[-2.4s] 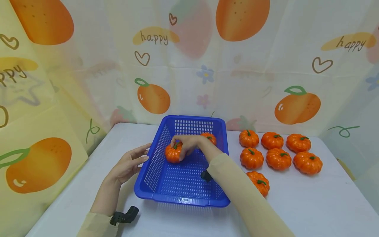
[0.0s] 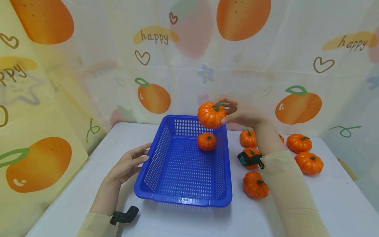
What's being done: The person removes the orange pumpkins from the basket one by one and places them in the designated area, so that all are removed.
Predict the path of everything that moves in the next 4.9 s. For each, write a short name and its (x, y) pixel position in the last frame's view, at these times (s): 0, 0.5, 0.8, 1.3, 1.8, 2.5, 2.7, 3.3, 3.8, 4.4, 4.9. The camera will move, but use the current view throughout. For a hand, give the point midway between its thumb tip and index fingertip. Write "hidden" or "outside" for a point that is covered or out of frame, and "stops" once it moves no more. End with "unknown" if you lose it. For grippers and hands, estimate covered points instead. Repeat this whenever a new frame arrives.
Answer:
orange pumpkin: (212, 115) (237, 117) (251, 123) (276, 141) (289, 164) (288, 184) stops
right hand: (213, 114) (240, 117) (255, 124) (278, 141) (286, 160) (286, 178) (286, 179) (285, 178) (287, 177) (297, 166) (277, 135)

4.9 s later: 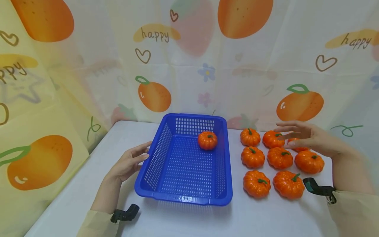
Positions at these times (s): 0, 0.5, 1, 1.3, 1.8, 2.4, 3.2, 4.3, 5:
orange pumpkin: (207, 140) (207, 140) (207, 140) (207, 140) (207, 140) (207, 140) (200, 143) (188, 135) (190, 114)
right hand: (278, 134) (244, 111) (216, 101) (204, 104) (200, 113) (192, 125) (195, 142) (184, 132) (187, 111)

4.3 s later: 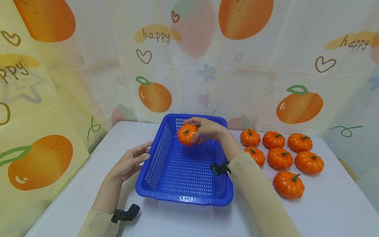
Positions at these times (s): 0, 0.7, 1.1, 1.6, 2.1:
orange pumpkin: (188, 135) (191, 114) (204, 107) (238, 111) (278, 126)
right hand: (185, 133) (188, 111) (201, 105) (236, 108) (274, 121)

